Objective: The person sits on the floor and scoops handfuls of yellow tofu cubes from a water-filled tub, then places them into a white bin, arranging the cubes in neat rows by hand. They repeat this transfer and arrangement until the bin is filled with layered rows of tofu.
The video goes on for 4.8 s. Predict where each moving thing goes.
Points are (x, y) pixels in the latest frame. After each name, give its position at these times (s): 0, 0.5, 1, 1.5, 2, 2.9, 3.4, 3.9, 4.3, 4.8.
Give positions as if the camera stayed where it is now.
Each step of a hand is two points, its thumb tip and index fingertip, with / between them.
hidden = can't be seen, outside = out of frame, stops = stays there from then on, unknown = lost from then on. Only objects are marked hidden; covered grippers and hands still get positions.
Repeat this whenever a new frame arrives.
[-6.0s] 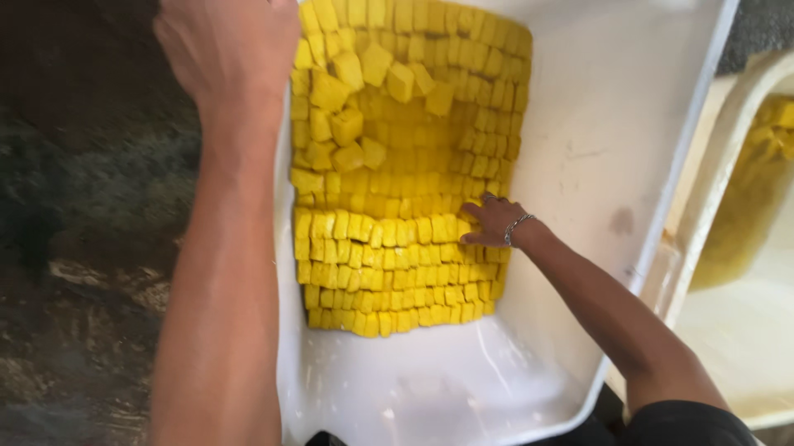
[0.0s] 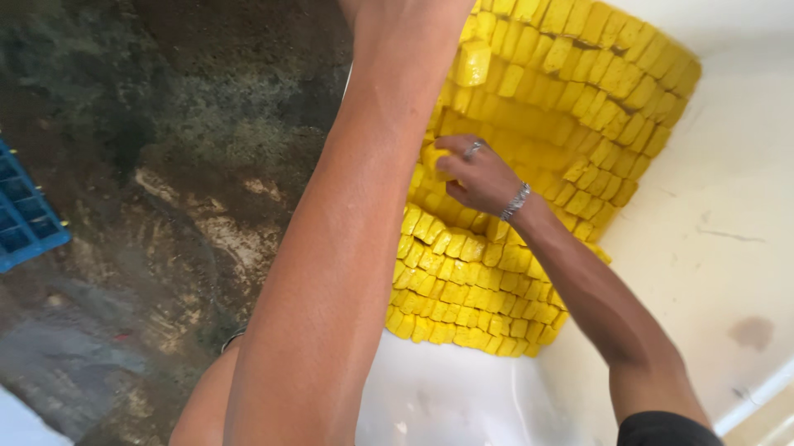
yellow tofu cube: (437, 159) (443, 156) (459, 213) (452, 219) stops
yellow tofu cube: (473, 63) (473, 63) (473, 63) (473, 63) (474, 58) (497, 81) stops
yellow tofu cube: hidden hidden hidden hidden hidden hidden (460, 128) (495, 115) (525, 105) (535, 108)
right hand: (453, 177)/(450, 161) (444, 185)/(436, 160) (471, 228)/(450, 196) (470, 168)/(487, 143) (468, 62)/(501, 44) (448, 137)/(449, 101) (442, 124)/(476, 120) (437, 105)/(457, 105) (502, 111)/(535, 93) (517, 117)/(544, 99)

